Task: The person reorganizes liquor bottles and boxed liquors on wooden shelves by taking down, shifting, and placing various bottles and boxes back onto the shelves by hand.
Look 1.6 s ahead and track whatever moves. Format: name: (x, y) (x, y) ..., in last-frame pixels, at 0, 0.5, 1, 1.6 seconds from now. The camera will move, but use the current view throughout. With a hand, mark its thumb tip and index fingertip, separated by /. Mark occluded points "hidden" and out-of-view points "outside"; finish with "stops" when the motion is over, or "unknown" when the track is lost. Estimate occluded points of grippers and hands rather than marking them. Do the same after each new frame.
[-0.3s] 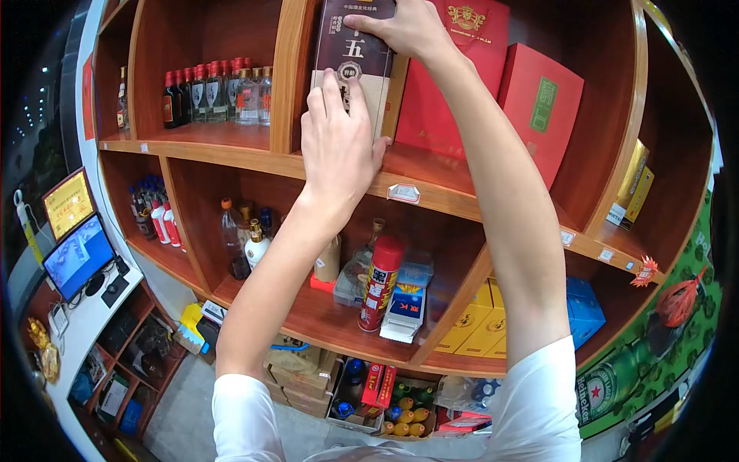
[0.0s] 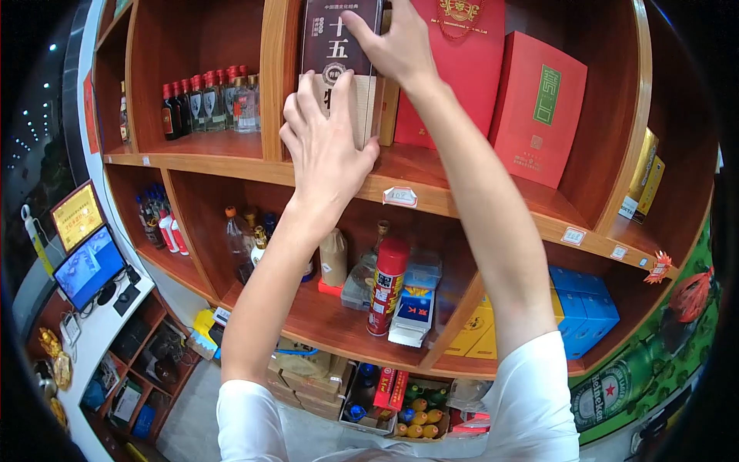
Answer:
dark brown and beige liquor box: (339, 72) (343, 77) (345, 74) (396, 68)
left hand: (365, 138)/(346, 76) (363, 138)/(354, 78) (366, 137)/(357, 81) (387, 126)/(376, 101)
right hand: (348, 14)/outside (370, 17)/(394, 16) (373, 19)/(393, 43) (688, 133)/(676, 122)

